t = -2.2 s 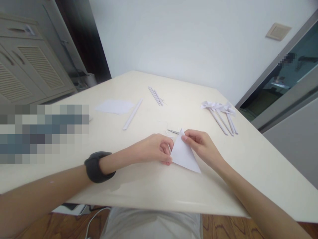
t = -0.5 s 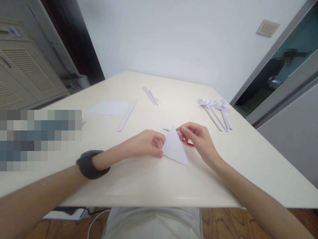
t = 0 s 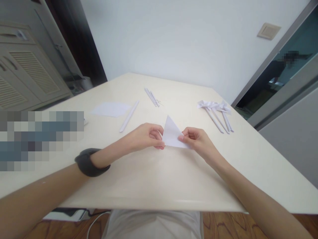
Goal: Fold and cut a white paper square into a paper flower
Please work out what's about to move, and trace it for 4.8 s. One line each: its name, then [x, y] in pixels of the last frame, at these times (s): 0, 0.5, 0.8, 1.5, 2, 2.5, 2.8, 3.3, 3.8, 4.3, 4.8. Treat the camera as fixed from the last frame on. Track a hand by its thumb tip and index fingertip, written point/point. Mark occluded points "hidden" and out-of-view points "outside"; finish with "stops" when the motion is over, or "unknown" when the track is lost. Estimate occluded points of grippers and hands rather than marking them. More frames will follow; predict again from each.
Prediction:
white paper square: [172, 135] [169, 130] [167, 126] [172, 136] [172, 137] [167, 147] [168, 144] [169, 144] [170, 144] [172, 137] [172, 138]
left hand: [166, 144]/[164, 142] [164, 140]/[160, 137] [162, 137]/[159, 134] [167, 147]/[167, 139] [158, 126]/[162, 117] [168, 141]/[170, 143] [168, 141]/[170, 142] [169, 141]/[172, 143] [167, 140]/[170, 143] [156, 124]/[157, 127] [162, 132]/[164, 130]
right hand: [180, 137]/[184, 142] [181, 136]/[184, 142] [182, 135]/[185, 142] [182, 134]/[182, 142] [182, 137]/[182, 143] [176, 147]/[175, 150] [178, 144]/[174, 145] [179, 144]/[176, 147] [178, 143]/[175, 147] [186, 138]/[182, 142] [184, 139]/[180, 141]

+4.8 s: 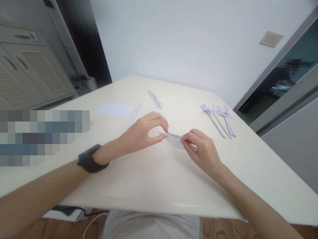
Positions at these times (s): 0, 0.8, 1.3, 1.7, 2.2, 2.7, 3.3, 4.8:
white paper square: [174, 141] [173, 145] [173, 135] [173, 143] [174, 140] [173, 136] [174, 133] [175, 142]
left hand: [165, 134]/[167, 132] [173, 144]/[175, 146] [163, 130]/[165, 132] [169, 138]/[170, 141] [169, 138]/[171, 140] [165, 133]/[166, 135] [165, 132]/[168, 134] [170, 139]/[167, 143]
right hand: [187, 142]/[183, 144] [181, 147]/[178, 147] [191, 136]/[188, 137] [182, 143]/[179, 144] [185, 141]/[182, 142] [187, 138]/[185, 133] [194, 134]/[191, 134] [190, 144]/[190, 149]

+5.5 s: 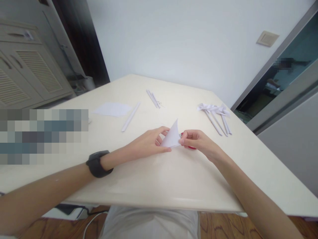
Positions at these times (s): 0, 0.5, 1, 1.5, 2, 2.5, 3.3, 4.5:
white paper square: [172, 137] [167, 130] [167, 136] [170, 142] [166, 144] [165, 137] [168, 139] [173, 141]
left hand: [172, 149]/[173, 133] [163, 129]/[169, 127] [170, 139]/[171, 131] [172, 142]/[173, 134] [170, 135]/[173, 133] [163, 131]/[170, 124] [167, 143]/[171, 128] [166, 149]/[174, 136]
right hand: [181, 141]/[186, 145] [182, 140]/[187, 143] [177, 140]/[174, 138] [176, 142]/[173, 133] [181, 144]/[168, 137] [183, 142]/[168, 130] [185, 142]/[171, 131] [177, 140]/[178, 142]

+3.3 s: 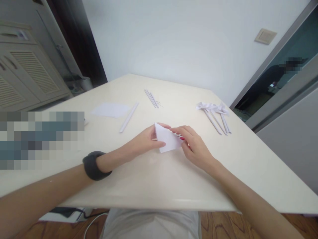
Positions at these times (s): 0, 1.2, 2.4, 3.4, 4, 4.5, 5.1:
white paper square: [167, 139] [172, 141] [170, 147] [169, 143] [171, 140] [169, 143] [170, 139]
left hand: [166, 144]/[170, 128] [165, 149]/[173, 136] [169, 145]/[172, 143] [163, 138]/[167, 141] [159, 129]/[161, 125] [164, 138]/[167, 140] [165, 137]/[167, 139]
right hand: [185, 142]/[170, 132] [176, 140]/[177, 142] [176, 142]/[177, 145] [179, 142]/[176, 145] [182, 140]/[180, 142] [179, 142]/[177, 143] [181, 140]/[177, 141]

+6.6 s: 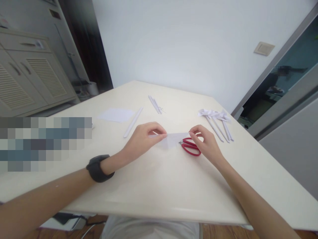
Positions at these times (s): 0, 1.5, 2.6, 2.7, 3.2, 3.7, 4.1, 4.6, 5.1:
white paper square: [171, 139] [173, 143] [170, 148] [171, 148] [172, 152] [176, 148] [171, 148] [171, 144] [174, 143]
left hand: [167, 135]/[166, 137] [176, 152]/[178, 136] [169, 141]/[173, 139] [169, 143]/[174, 139] [172, 150]/[178, 143] [174, 144]/[179, 145] [172, 143]/[178, 140] [174, 153]/[182, 138] [171, 155]/[180, 144]
right hand: [193, 132]/[190, 135] [174, 156]/[173, 147] [180, 145]/[175, 145] [181, 144]/[176, 146] [176, 151]/[174, 143] [184, 145]/[181, 145] [182, 152]/[173, 142] [182, 148]/[174, 139] [179, 148]/[179, 141]

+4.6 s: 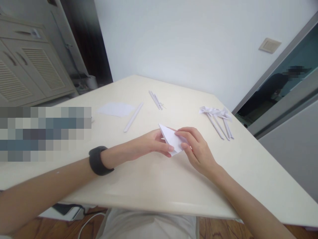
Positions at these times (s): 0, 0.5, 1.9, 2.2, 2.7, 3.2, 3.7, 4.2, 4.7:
white paper square: [172, 140] [174, 139] [174, 147] [171, 147] [173, 144] [174, 146] [169, 131] [174, 136] [172, 143]
left hand: [175, 148]/[183, 134] [172, 150]/[181, 140] [175, 142]/[175, 140] [173, 136]/[171, 138] [169, 140]/[174, 141] [172, 143]/[174, 145] [165, 125]/[164, 128] [168, 136]/[172, 130] [175, 158]/[179, 131]
right hand: [183, 144]/[175, 134] [179, 145]/[180, 137] [182, 142]/[182, 145] [181, 143]/[181, 145] [183, 144]/[181, 145] [181, 146]/[179, 148] [198, 128]/[196, 129] [181, 141]/[183, 149] [178, 143]/[183, 150]

